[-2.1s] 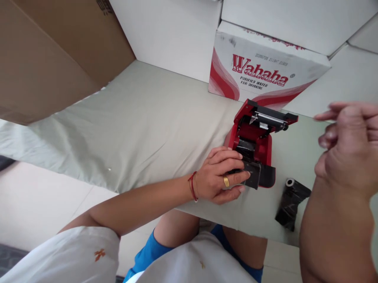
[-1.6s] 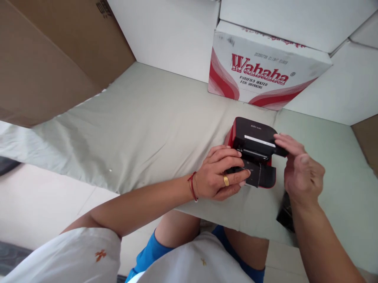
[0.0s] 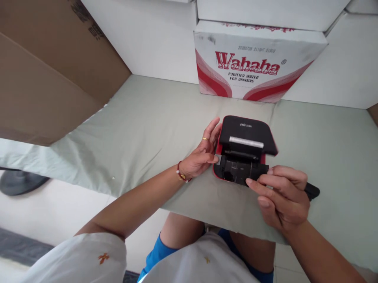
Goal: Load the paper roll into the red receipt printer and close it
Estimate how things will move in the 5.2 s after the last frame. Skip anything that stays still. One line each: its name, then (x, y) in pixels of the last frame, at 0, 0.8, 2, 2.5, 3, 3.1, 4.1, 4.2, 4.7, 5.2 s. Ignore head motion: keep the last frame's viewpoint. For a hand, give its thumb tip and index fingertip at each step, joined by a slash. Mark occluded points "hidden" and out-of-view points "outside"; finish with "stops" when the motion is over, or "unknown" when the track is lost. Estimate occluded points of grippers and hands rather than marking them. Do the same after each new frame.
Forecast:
black paper roll with white core: hidden (238, 145) (280, 200) (252, 194) stops
black paper roll with white core: (308, 193) (308, 193) hidden (302, 197) (254, 151) (244, 145) (236, 151) (236, 151) hidden hidden
left hand: (220, 158)/(218, 118) (222, 147)/(230, 130) (222, 146)/(228, 130) (222, 146)/(227, 128) (212, 175)/(219, 147) (229, 199)/(236, 170) (237, 190)/(250, 184) (236, 189)/(249, 186) (239, 187)/(251, 182) (217, 173)/(215, 144)
right hand: (260, 193)/(245, 179) (243, 147)/(241, 145) (288, 181)/(289, 169) (305, 196)/(302, 187) (254, 153)/(250, 142) (246, 144)/(242, 136) (285, 127)/(271, 117) (281, 146)/(264, 137) (264, 165)/(251, 157) (252, 190)/(240, 175)

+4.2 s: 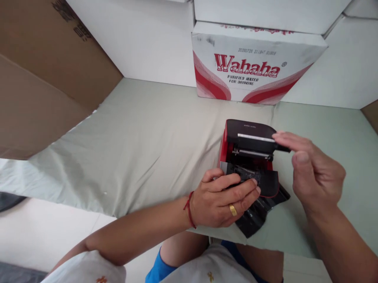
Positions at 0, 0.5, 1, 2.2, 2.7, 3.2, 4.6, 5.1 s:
black paper roll with white core: (269, 203) (269, 203) (269, 203) (269, 203) (269, 203) (269, 203) (269, 203) (254, 171)
black paper roll with white core: (245, 162) hidden hidden (244, 158) (246, 149) hidden (308, 205) (324, 209)
left hand: (245, 201)/(259, 197) (249, 198)/(261, 193) (225, 185)/(223, 154) (226, 149)/(226, 134) stops
right hand: (293, 154)/(274, 143) (273, 173)/(259, 164) (263, 202)/(250, 186) (251, 149)/(246, 151) (249, 151)/(246, 143) unknown

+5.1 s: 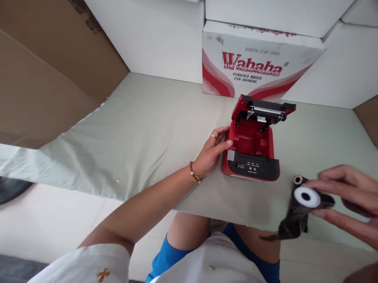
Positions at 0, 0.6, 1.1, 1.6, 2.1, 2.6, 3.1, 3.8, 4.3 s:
black paper roll with white core: (257, 164) (246, 142) (246, 142) hidden hidden hidden hidden (245, 142) (246, 141)
left hand: (232, 141)/(230, 130) (232, 161)/(233, 141) (245, 180)/(254, 173) (243, 179)/(254, 173) (221, 155)/(232, 132) (228, 156)/(221, 122) (230, 155)/(221, 116) (226, 138)/(224, 122) (228, 136)/(227, 126)

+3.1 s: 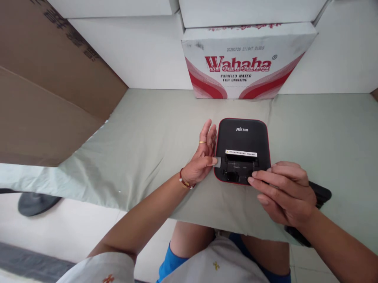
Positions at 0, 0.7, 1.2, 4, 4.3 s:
red and black receipt printer: (242, 151) (245, 144) (245, 144) (235, 147) (240, 146)
black paper roll with white core: hidden (238, 145) (240, 143) (265, 197) (265, 197)
black paper roll with white core: (317, 197) (317, 197) (317, 197) (266, 155) (244, 145)
left hand: (219, 160)/(210, 120) (217, 143)/(216, 125) (219, 141)/(219, 129) (213, 175)/(214, 149) (238, 201)/(247, 183)
right hand: (259, 192)/(244, 183) (247, 143)/(244, 144) (244, 143)/(242, 135) (270, 160)/(265, 148) (246, 141)/(244, 134)

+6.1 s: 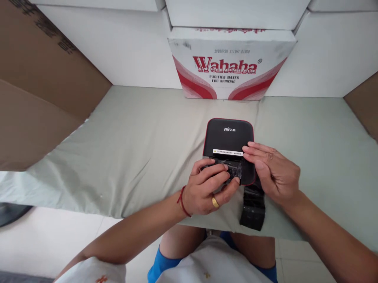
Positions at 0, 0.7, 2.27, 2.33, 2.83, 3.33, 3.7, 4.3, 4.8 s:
black paper roll with white core: (254, 197) (254, 197) (254, 197) (254, 197) (254, 197) (254, 197) (254, 188) (231, 161) (228, 140)
black paper roll with white core: hidden hidden (217, 154) (220, 153) (206, 155) (275, 185) (259, 205) stops
left hand: (230, 178)/(239, 184) (229, 183)/(238, 183) (210, 146)/(211, 127) (211, 147)/(212, 127) (211, 147)/(212, 127) (187, 149)/(183, 151) (177, 123)/(194, 122) (198, 135)/(179, 146) (225, 195)/(229, 179)
right hand: (256, 161)/(242, 156) (245, 165)/(231, 149) (239, 141)/(233, 142) (238, 142)/(234, 142) (237, 150)/(236, 142) (293, 178)/(298, 172) (263, 176)/(257, 169) (243, 158)/(239, 144) (234, 138)/(230, 135)

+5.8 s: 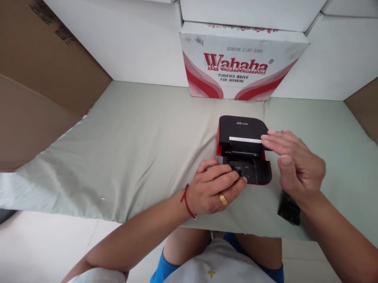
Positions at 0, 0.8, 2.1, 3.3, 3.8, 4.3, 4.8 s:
black paper roll with white core: hidden hidden (237, 147) (267, 197) stops
black paper roll with white core: (290, 204) (290, 204) (290, 204) (301, 186) (297, 186) (249, 150) (241, 145)
left hand: (239, 184)/(248, 188) (218, 159)/(214, 140) (221, 148)/(219, 128) (221, 148)/(219, 128) (220, 148)/(220, 129) (217, 180)/(217, 150) (239, 187)/(251, 176)
right hand: (279, 156)/(258, 146) (270, 171)/(253, 158) (243, 141)/(237, 144) (301, 180)/(297, 175) (297, 181)/(294, 176) (251, 152)/(244, 141) (243, 139)/(237, 133)

